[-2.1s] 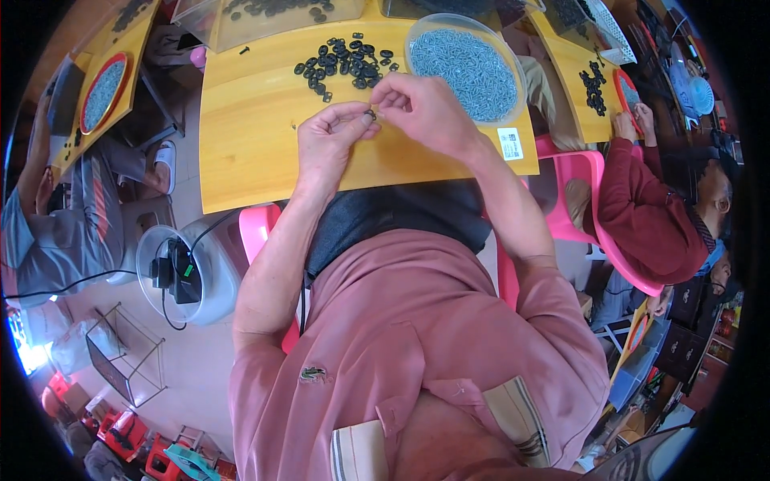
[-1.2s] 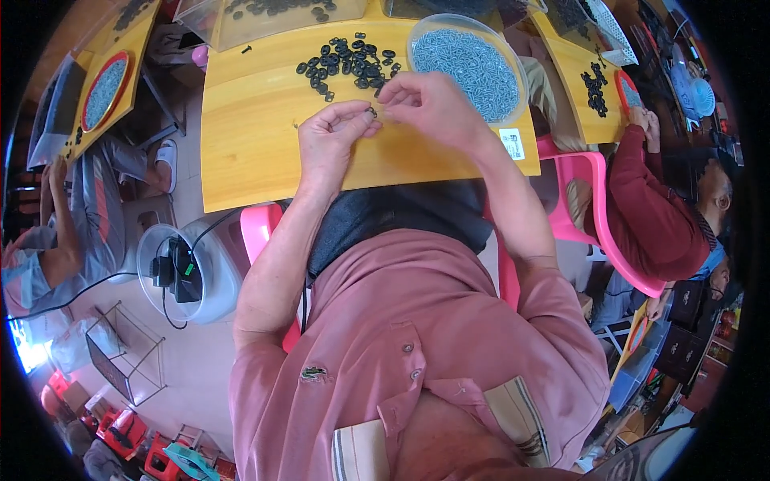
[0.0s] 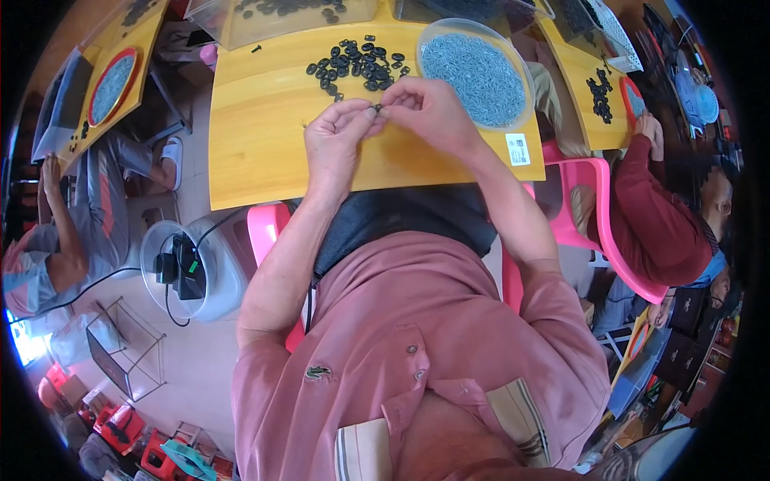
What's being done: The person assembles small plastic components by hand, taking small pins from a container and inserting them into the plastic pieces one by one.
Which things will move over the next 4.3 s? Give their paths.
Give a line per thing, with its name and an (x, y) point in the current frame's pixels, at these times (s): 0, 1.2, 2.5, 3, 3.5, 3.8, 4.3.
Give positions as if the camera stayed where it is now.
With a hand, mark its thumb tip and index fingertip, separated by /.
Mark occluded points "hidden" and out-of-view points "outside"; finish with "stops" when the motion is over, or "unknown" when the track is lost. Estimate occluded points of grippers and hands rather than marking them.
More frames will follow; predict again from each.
small black plastic insert: (378, 108) (411, 98) (416, 100) (404, 109) (402, 116) (402, 116) (398, 121)
black oval plastic piece: hidden hidden (373, 93) (385, 117) (386, 121) stops
left hand: (369, 111)/(370, 103) (346, 70)/(349, 53) (370, 101)/(368, 93) (379, 118)/(379, 107) (384, 129)/(382, 108) stops
right hand: (389, 110)/(388, 105) (420, 101)/(416, 98) (424, 104)/(421, 102) (413, 114)/(412, 107) (412, 117)/(410, 114) (414, 118)/(410, 116) (409, 125)/(408, 123)

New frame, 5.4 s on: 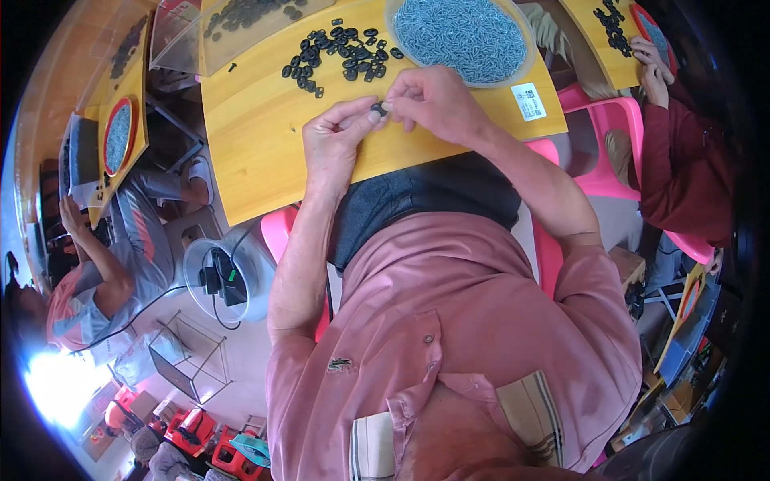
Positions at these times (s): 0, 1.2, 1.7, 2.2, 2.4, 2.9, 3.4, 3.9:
left hand: (375, 116)/(373, 99) (393, 127)/(384, 111) (388, 119)/(380, 100) (392, 123)/(382, 100) (391, 121)/(380, 98) (384, 115)/(380, 104) (378, 109)/(377, 98) (374, 108)/(375, 94)
right hand: (392, 105)/(395, 106) (386, 114)/(399, 123) (392, 110)/(396, 116) (391, 113)/(393, 117) (392, 111)/(393, 114) (392, 102)/(392, 97) stops

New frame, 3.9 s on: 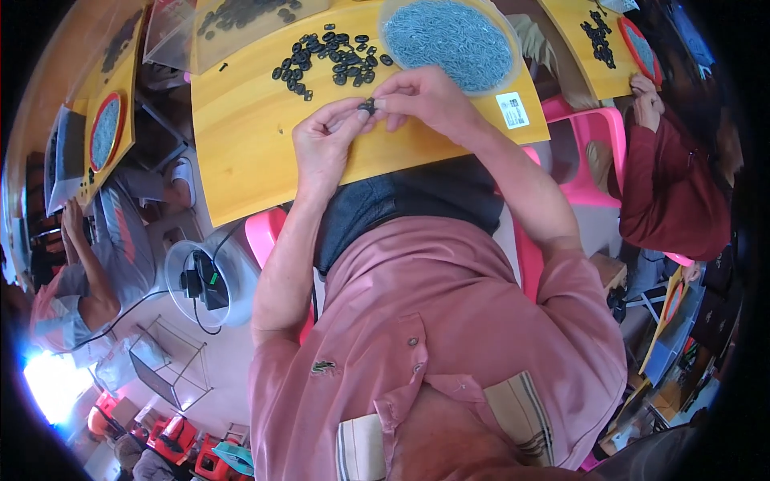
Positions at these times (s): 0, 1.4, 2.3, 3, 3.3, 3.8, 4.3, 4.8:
black oval plastic piece: (367, 107) (366, 108) (369, 111) (371, 120) (372, 125) outside hidden hidden
left hand: (362, 112)/(364, 99) (359, 112)/(361, 99) (369, 120)/(365, 101) (381, 129)/(373, 112) (384, 129)/(376, 113) (374, 116)/(362, 89) (387, 142)/(394, 135) (399, 150)/(408, 141)
right hand: (381, 100)/(376, 103) (383, 100)/(382, 105) (381, 107)/(383, 112) (381, 117)/(389, 124) (382, 119)/(388, 127) outside (353, 133)/(345, 124) (375, 129)/(372, 123)

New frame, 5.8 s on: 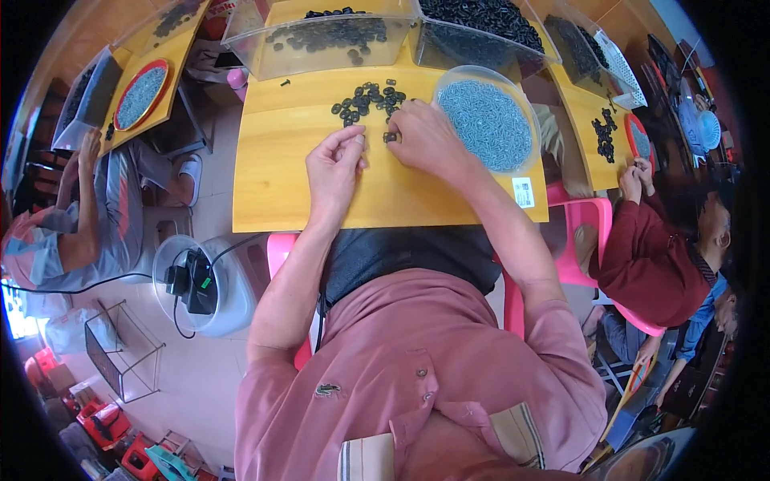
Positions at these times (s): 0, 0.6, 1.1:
black oval plastic piece: (390, 137) (393, 141) (389, 154)
left hand: (361, 138)/(363, 130) (364, 142)/(363, 132) (376, 154)/(383, 143)
right hand: (398, 139)/(401, 131) (399, 147)/(400, 136) (398, 167)/(397, 146)

